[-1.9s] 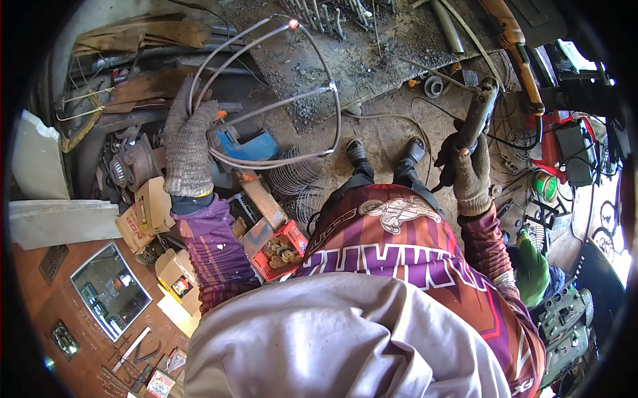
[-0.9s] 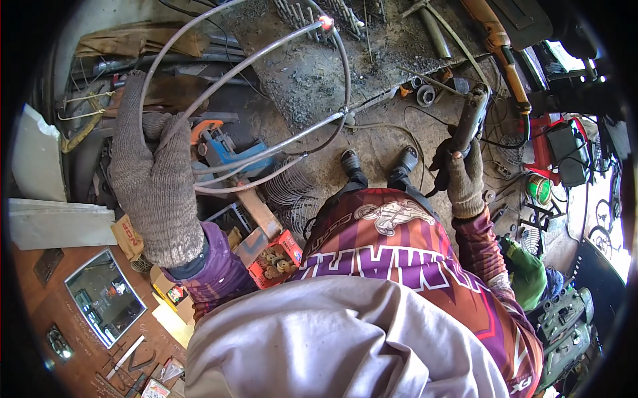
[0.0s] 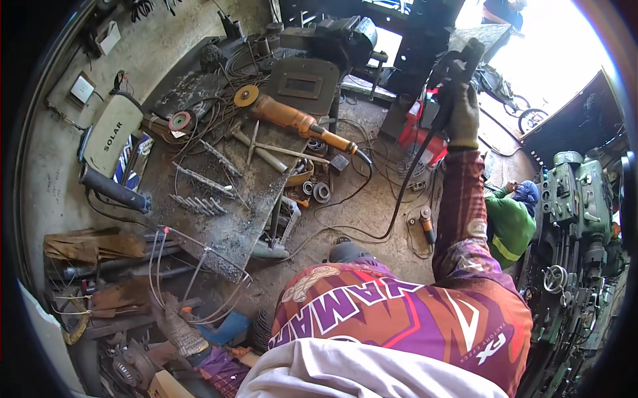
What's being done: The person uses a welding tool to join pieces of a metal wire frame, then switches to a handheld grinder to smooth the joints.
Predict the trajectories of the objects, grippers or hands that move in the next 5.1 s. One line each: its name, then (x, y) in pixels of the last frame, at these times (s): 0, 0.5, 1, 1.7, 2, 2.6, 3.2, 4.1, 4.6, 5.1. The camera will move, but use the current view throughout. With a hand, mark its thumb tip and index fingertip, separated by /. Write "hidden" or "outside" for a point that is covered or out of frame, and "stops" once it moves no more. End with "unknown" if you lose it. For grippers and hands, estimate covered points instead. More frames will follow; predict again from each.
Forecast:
curved metal wire frame: (196, 277) (208, 266) (215, 236) (215, 237) (211, 203) (217, 194) (213, 195) (214, 189) stops
welding electrode holder with cable: (457, 78) (420, 33) (386, 49) (382, 58) (388, 57) stops
orange angle grinder: (294, 120) (294, 120) (294, 120) (294, 120) (294, 120) (294, 120) (294, 120) (281, 115) (298, 106) (241, 199)
yellow grinding disc: (245, 96) (245, 96) (245, 96) (245, 96) (245, 96) (245, 96) (245, 96) (245, 96) (258, 75) (190, 177)
left hand: (168, 296)/(156, 289) (175, 290)/(168, 285) (190, 282)/(191, 279) (192, 277)/(192, 278) (189, 244)/(186, 247) (205, 235)/(185, 234) (215, 235)/(199, 225) (206, 253)/(187, 250) (236, 206)/(216, 192) (235, 190)/(172, 187)
right hand: (460, 83)/(451, 77) (429, 38)/(418, 39) (392, 44)/(385, 47) (395, 62)/(394, 62) (410, 97)/(402, 98) (369, 101)/(375, 86) (319, 120)/(317, 105) (292, 130)/(300, 109) (303, 118)/(298, 108) (280, 235)/(244, 183)

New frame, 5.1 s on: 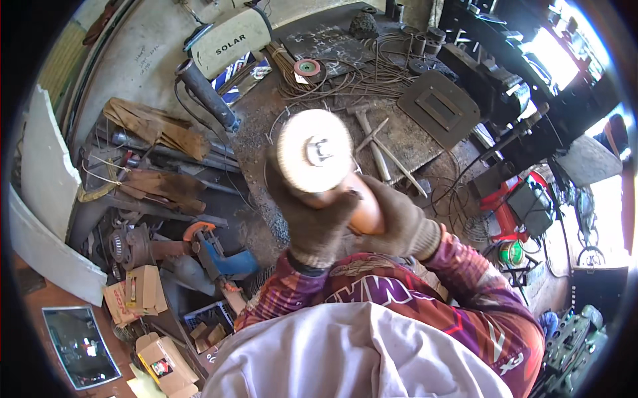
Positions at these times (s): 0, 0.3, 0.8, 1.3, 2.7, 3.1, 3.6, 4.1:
orange angle grinder: (347, 194) (235, 251) (270, 301) (278, 304) (312, 309) (316, 314) (336, 313) (292, 322)
yellow grinding disc: (315, 150) (226, 222) hidden hidden hidden hidden hidden (289, 283)
left hand: (357, 196)/(286, 143) (245, 247)/(201, 215) (277, 289)/(252, 272) (280, 294)/(265, 275) (306, 288)/(291, 278) (309, 289)/(297, 281) (326, 292)/(313, 289) (283, 304)/(284, 287)
right hand: (359, 244)/(354, 178) (268, 282)/(260, 216) (254, 282)/(254, 261) (253, 278)/(259, 264) (290, 279)/(292, 273) (290, 258)/(294, 274) (324, 287)/(327, 281) (278, 289)/(276, 280)

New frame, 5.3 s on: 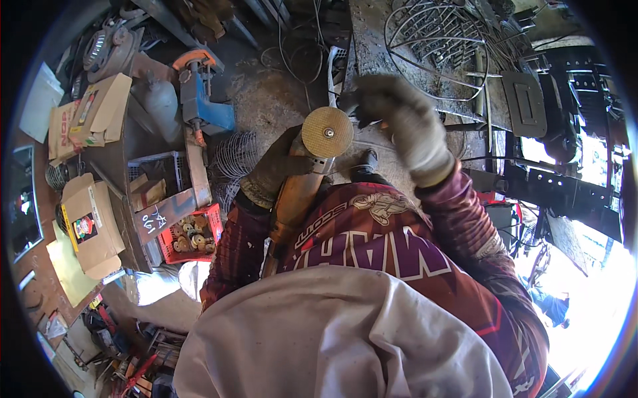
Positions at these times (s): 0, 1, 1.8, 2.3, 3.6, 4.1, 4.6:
orange angle grinder: (299, 191) (330, 163) (363, 203) (346, 204) (282, 206) stops
yellow grinding disc: (327, 132) (497, 97) stops
pink flap disc with green center: outside outside outside outside (307, 149) (302, 147) (298, 148)
left hand: (313, 165)/(327, 128) (337, 152)/(333, 127) (365, 193)/(346, 164) (348, 191)/(332, 159) (293, 181)/(306, 139) (292, 176)/(307, 139) (290, 179)/(301, 139)
right hand: (372, 108)/(352, 96) (517, 100)/(517, 100) outside outside (338, 137)/(337, 124) (325, 150)/(308, 135) (314, 155)/(299, 139)

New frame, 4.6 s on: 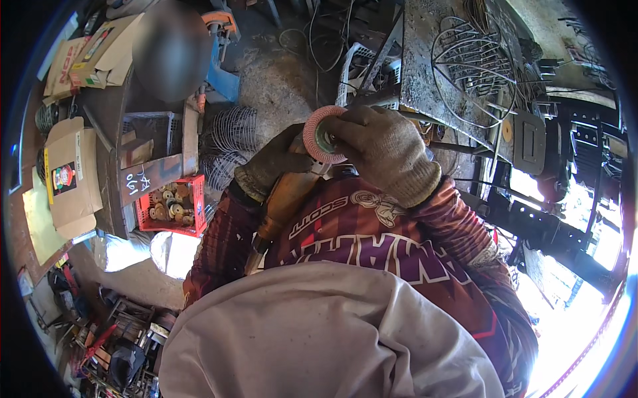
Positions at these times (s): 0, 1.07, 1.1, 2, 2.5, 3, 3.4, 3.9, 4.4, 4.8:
orange angle grinder: (289, 194) (291, 189) (291, 189) (284, 193) (282, 174) (268, 177) (176, 37) (445, 36) (489, 96) (518, 134)
pink flap disc with green center: (330, 134) (334, 129) (333, 130) (327, 133) (313, 116) (289, 114) hidden hidden (527, 9) (554, 82)
left hand: (310, 163)/(323, 125) (314, 158)/(329, 122) (313, 158)/(328, 122) (313, 169)/(312, 119) (301, 159)/(279, 110) (288, 149)/(270, 99) (233, 35)/outside (488, 110)/(469, 15) (501, 169)/(496, 109) (513, 183)/(506, 140)
right hand: (346, 145)/(334, 125) (338, 143)/(347, 128) (345, 143)/(352, 129) (304, 157)/(331, 100) (285, 140)/(309, 104) (281, 135)/(312, 89) (264, 186)/(240, 120) (415, 171)/(423, 107) (436, 183)/(449, 144) (502, 204)/(500, 145)

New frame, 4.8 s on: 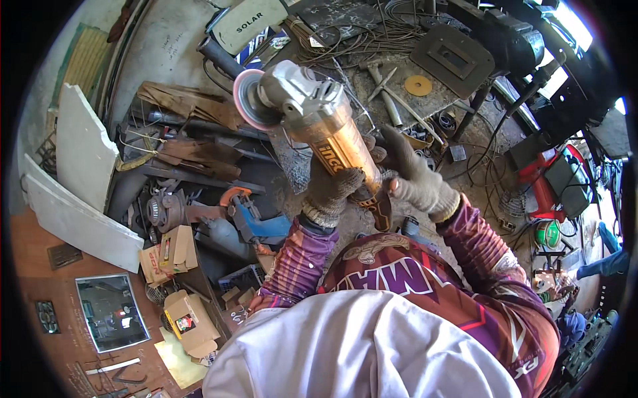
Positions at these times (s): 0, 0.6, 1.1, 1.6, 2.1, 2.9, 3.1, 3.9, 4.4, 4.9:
curved metal wire frame: (334, 72) (334, 72) (329, 112) (299, 110) (294, 159) (299, 158) (298, 158) (297, 158) (297, 159) (295, 166)
orange angle grinder: (329, 134) (414, 120) (436, 142) (438, 155) (387, 197) (363, 204) (358, 205) (351, 203) (360, 201) (363, 208)
pink flap disc with green center: (255, 100) (387, 68) (408, 104) (413, 124) (360, 179) (340, 188) (335, 188) (328, 188) (339, 184) (343, 192)
left hand: (361, 173)/(353, 136) (400, 180)/(375, 139) (324, 140)/(298, 94) (291, 128)/(266, 80) (305, 193)/(281, 149) (301, 194)/(283, 152) (302, 194)/(282, 152) (306, 195)/(283, 153) (303, 198)/(283, 157) (296, 197)/(272, 155)
right hand: (384, 195)/(381, 131) (406, 140)/(405, 109) (427, 165)/(433, 129) (422, 185)/(434, 148) (379, 220)/(393, 180) (358, 225)/(371, 190) (352, 226)/(367, 189) (347, 229)/(362, 189) (357, 227)/(373, 190) (359, 231)/(375, 196)

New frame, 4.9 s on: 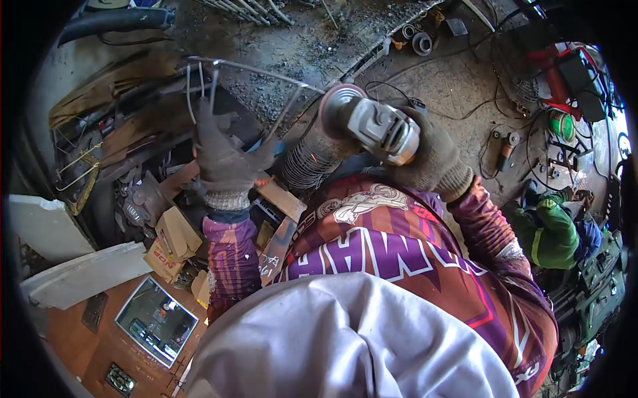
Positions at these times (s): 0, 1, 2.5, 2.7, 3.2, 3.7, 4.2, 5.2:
curved metal wire frame: (254, 104) (248, 107) (252, 105) (248, 106) (251, 109) (250, 106) (262, 122) (240, 117)
orange angle grinder: (381, 129) (364, 134) (360, 140) (360, 134) (371, 135) (362, 135) (371, 142) (362, 144)
pink flap disc with green center: (343, 110) (323, 115) (320, 122) (318, 116) (332, 119) (318, 117) (339, 120) (328, 126)
left hand: (274, 138)/(215, 96) (275, 147)/(217, 109) (274, 141)/(217, 102) (275, 141)/(218, 103) (270, 138)/(214, 108) (272, 134)/(224, 110) (272, 148)/(221, 94) (268, 145)/(220, 81)
right hand: (384, 167)/(395, 107) (371, 169)/(376, 106) (367, 176)/(371, 111) (365, 175)/(372, 108) (379, 174)/(386, 114) (374, 173)/(374, 107) (381, 176)/(389, 118) (376, 184)/(378, 120)

